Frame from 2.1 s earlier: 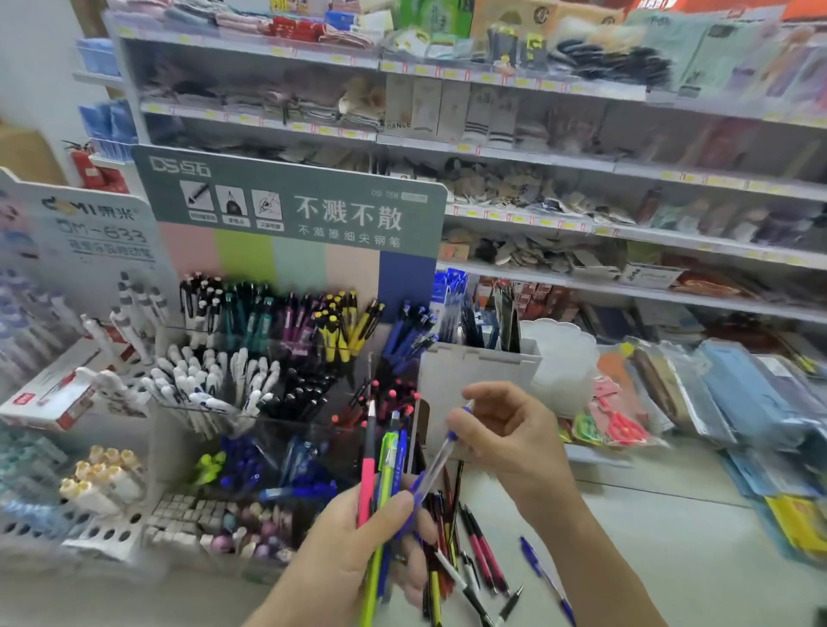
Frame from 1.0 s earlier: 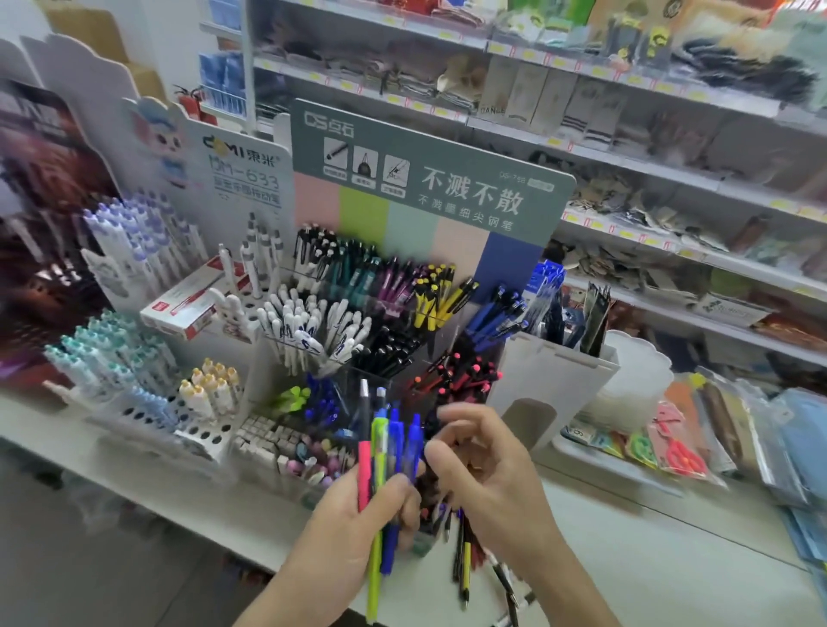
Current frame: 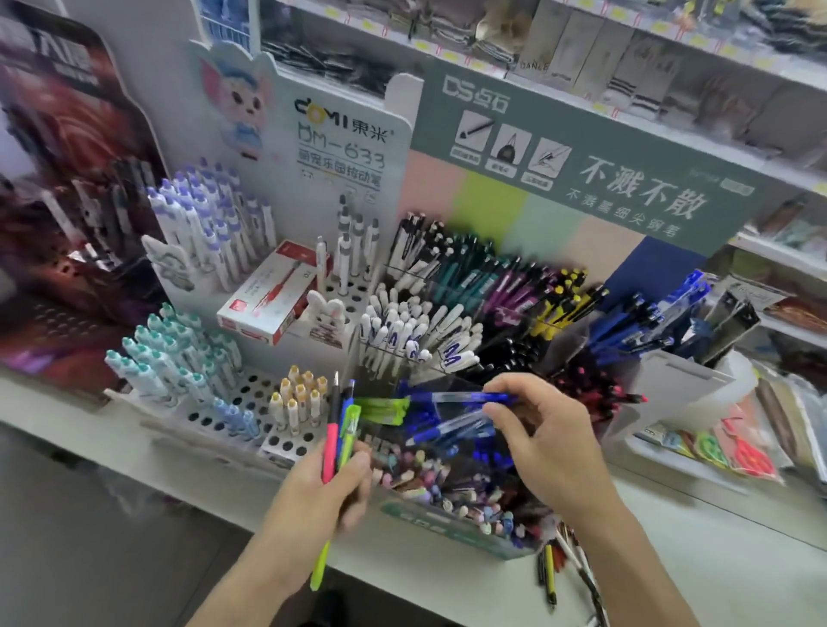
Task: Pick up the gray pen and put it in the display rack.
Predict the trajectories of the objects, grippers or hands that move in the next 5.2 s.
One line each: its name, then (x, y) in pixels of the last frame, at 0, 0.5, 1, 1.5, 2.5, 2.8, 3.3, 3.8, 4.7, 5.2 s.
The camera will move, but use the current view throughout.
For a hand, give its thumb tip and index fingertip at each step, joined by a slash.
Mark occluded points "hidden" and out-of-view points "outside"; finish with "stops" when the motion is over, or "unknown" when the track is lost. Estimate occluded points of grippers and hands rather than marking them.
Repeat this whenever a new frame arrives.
clear blue pen: (452, 424) (478, 409) (450, 415) (425, 411) hidden hidden hidden hidden hidden hidden
lime green pen: (335, 498) (369, 468) (362, 445) (343, 451) (353, 476) (378, 498) (534, 465) (472, 393) hidden hidden
blue and black pen: (345, 420) (364, 415) (357, 391) (332, 393) (343, 416) (380, 403) (498, 460) (388, 420) (590, 374) hidden
pink and black pen: (331, 442) (353, 422) (345, 404) (324, 408) (333, 433) (363, 428) (482, 462) (370, 432) (463, 403) (540, 386)
left hand: (371, 455)/(370, 470) (383, 413)/(398, 424) (374, 395)/(391, 395) (354, 396)/(370, 398) (368, 422)/(371, 452) (390, 425)/(411, 448) (523, 489)/(518, 489) (395, 437)/(410, 430) (481, 402)/(506, 419) (527, 409)/(555, 373)
right hand: (489, 409)/(486, 396) (493, 431)/(486, 415) (479, 422)/(466, 407) (450, 401)/(444, 405) (420, 409)/(424, 377) (417, 420)/(414, 410) (572, 409)/(577, 401) (497, 399)/(507, 388) (618, 358)/(645, 341) (652, 329)/(674, 304)

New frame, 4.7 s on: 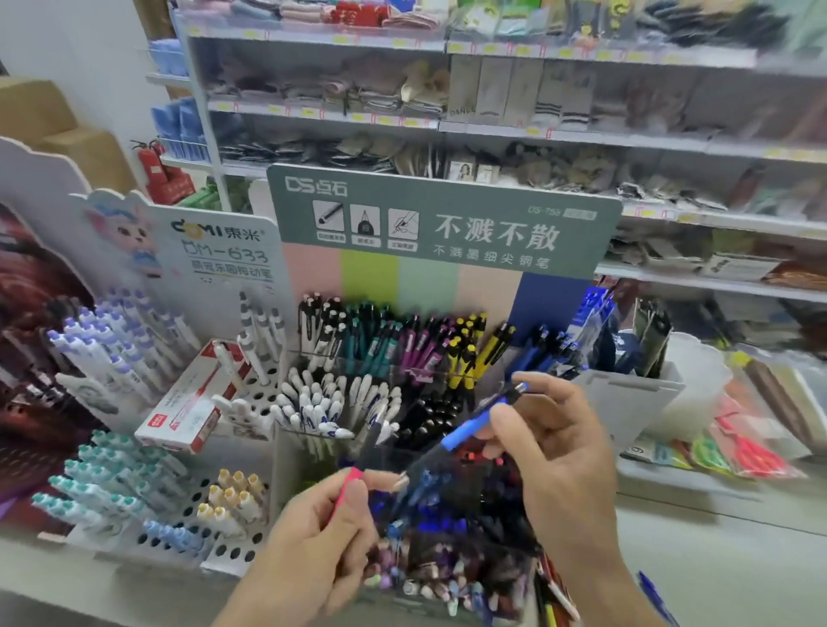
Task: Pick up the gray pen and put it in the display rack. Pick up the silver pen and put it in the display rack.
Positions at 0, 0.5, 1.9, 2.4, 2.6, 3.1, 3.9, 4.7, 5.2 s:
pink and black pen: (348, 489) (422, 454) hidden hidden hidden hidden hidden hidden hidden
blue capped ballpoint pen: (658, 602) (658, 602) (658, 602) (658, 602) (658, 602) (658, 602) (670, 624) (618, 584) (607, 585)
bunch of assorted pens: (553, 595) (553, 595) (553, 595) (553, 595) (553, 595) (553, 595) (553, 595) (553, 595) (576, 586)
left hand: (363, 485)/(403, 494) (416, 481)/(430, 438) (500, 469)/(504, 418) (503, 428)/(493, 406) (483, 440)/(487, 405) (493, 444)/(491, 406) outside outside outside
right hand: (493, 408)/(511, 386) (557, 357)/(571, 327) (524, 454)/(549, 405) (503, 469)/(534, 408) (508, 473)/(528, 418) (523, 444)/(528, 415) outside (641, 626)/outside (620, 623)/outside

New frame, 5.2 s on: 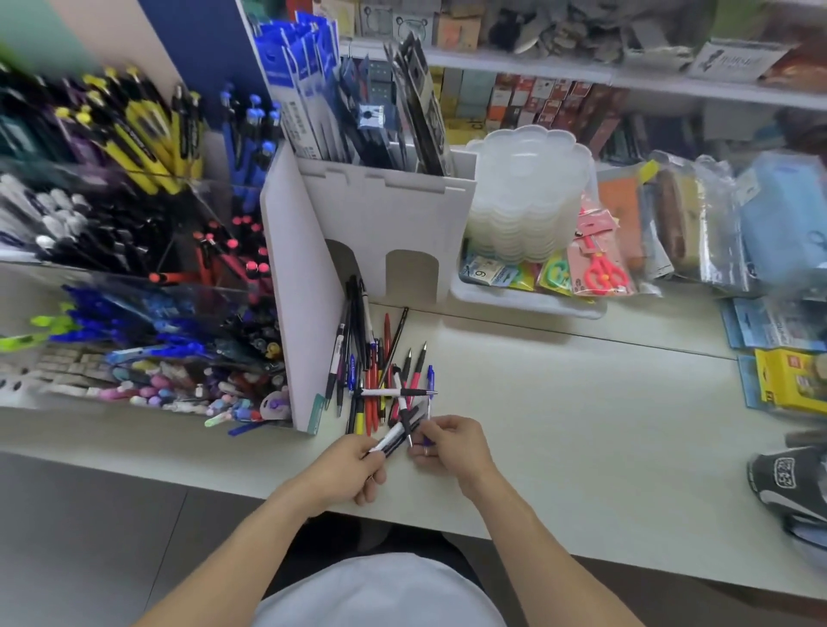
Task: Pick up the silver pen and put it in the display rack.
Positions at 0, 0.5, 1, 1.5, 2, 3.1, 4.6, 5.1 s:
blue capped ballpoint pen: (430, 398) (438, 372) (445, 369) (418, 377) (415, 394) hidden hidden hidden
bunch of assorted pens: (384, 401) (377, 389) (386, 380) (390, 391) (390, 404) (426, 403) (400, 430) (418, 459)
left hand: (379, 454)/(385, 464) (354, 428)/(365, 432) (377, 388)/(363, 372) (403, 384)/(370, 362) (417, 402)/(384, 383) (458, 401)/(454, 399) (433, 411)/(430, 430) (445, 483)/(443, 472)
right hand: (423, 427)/(420, 439) (444, 398)/(443, 402) (430, 374)/(448, 370) (412, 382)/(418, 378) (409, 393)/(415, 397) (421, 353)/(459, 305) (423, 423)/(428, 416) (403, 419)/(407, 402)

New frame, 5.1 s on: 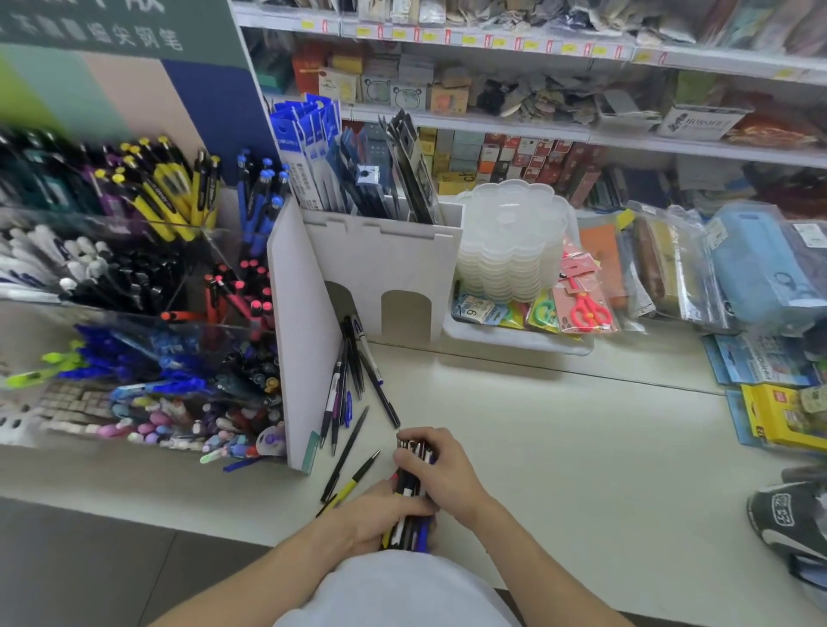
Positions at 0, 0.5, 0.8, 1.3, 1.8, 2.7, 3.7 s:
blue capped ballpoint pen: hidden hidden hidden (356, 462) (53, 503) outside outside
bunch of assorted pens: (412, 498) (416, 486) (393, 488) (308, 524) outside outside outside
white and black pen: hidden hidden (405, 441) (339, 470) (37, 505) outside outside
left hand: (438, 520)/(436, 509) (448, 492)/(443, 491) (426, 470)/(431, 468) (316, 553)/(358, 500) outside/(97, 508) outside outside
right hand: (397, 455)/(400, 437) (392, 435)/(422, 391) (391, 434)/(389, 400) (322, 465)/(317, 398) (16, 423)/(11, 382) (39, 222)/(48, 188) outside

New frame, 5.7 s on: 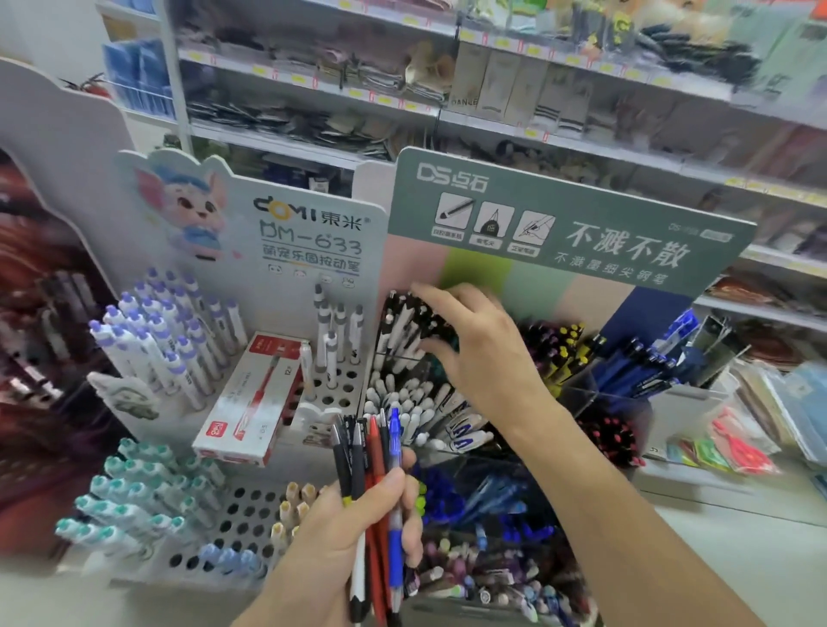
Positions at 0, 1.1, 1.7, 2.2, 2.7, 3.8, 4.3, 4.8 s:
blue capped ballpoint pen: (395, 504) (506, 474) (601, 489) (466, 496) hidden hidden hidden hidden
bunch of assorted pens: (370, 517) (428, 530) (438, 557) (366, 586) (367, 592) (412, 582) (426, 603) (413, 584)
bunch of orange-red pens: (377, 517) (433, 530) (442, 571) (370, 600) (371, 606) (436, 592) (443, 609) (537, 523)
left hand: (413, 508)/(415, 492) (484, 527)/(487, 518) (496, 546)/(474, 509) (418, 548)/(406, 521) (407, 547)/(413, 523) (447, 570)/(463, 558) (448, 569)/(470, 595) (434, 543)/(457, 534)
right hand: (425, 344)/(422, 285) (528, 438)/(527, 420) (660, 493)/(670, 496) (469, 497)/(482, 489) (422, 523)/(426, 501) (447, 519)/(465, 505) (444, 532)/(440, 509) (556, 521)/(584, 532)

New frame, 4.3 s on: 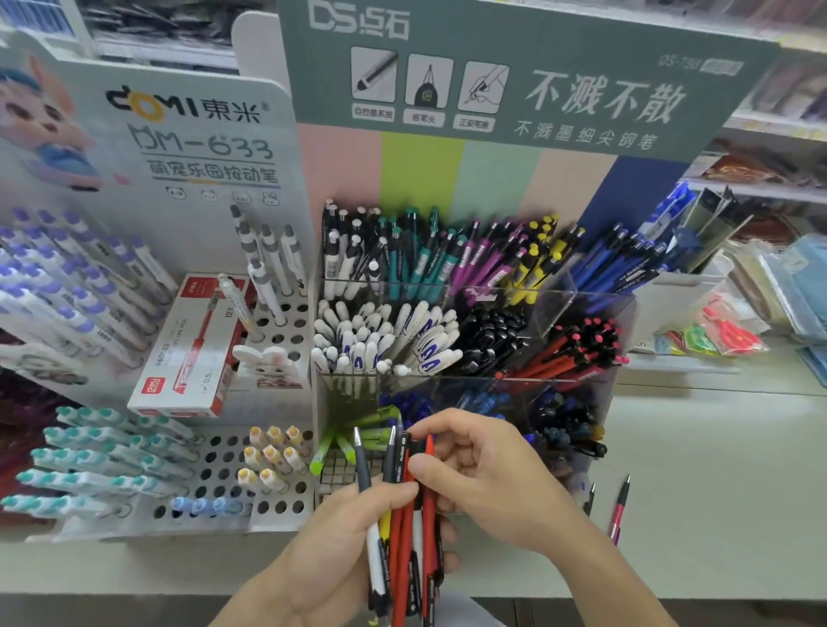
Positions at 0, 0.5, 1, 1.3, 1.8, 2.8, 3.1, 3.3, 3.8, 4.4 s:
bunch of assorted pens: (398, 527) (384, 511) (416, 533) (425, 549) (443, 539) (435, 501) (451, 491) (444, 497) (443, 503) (441, 521)
bunch of orange-red pens: (416, 530) (506, 439) (431, 553) (439, 566) (460, 551) (601, 374) (596, 333) (535, 364) hidden hidden
left hand: (418, 493)/(445, 512) (403, 469)/(430, 456) (453, 489)/(452, 498) (462, 510)/(451, 493) (473, 517)/(479, 469) (493, 502)/(468, 484) (509, 495)/(495, 494) (502, 492)/(487, 483) (499, 502)/(493, 451) (479, 487)/(501, 503)
right hand: (413, 458)/(407, 436) (526, 435)/(558, 442) (447, 468)/(455, 453) (426, 484)/(427, 447) (457, 493)/(465, 477) (659, 349)/(675, 342) (634, 320)/(637, 302) (557, 359)/(557, 343) (543, 376)/(542, 369) (456, 455)/(452, 420)

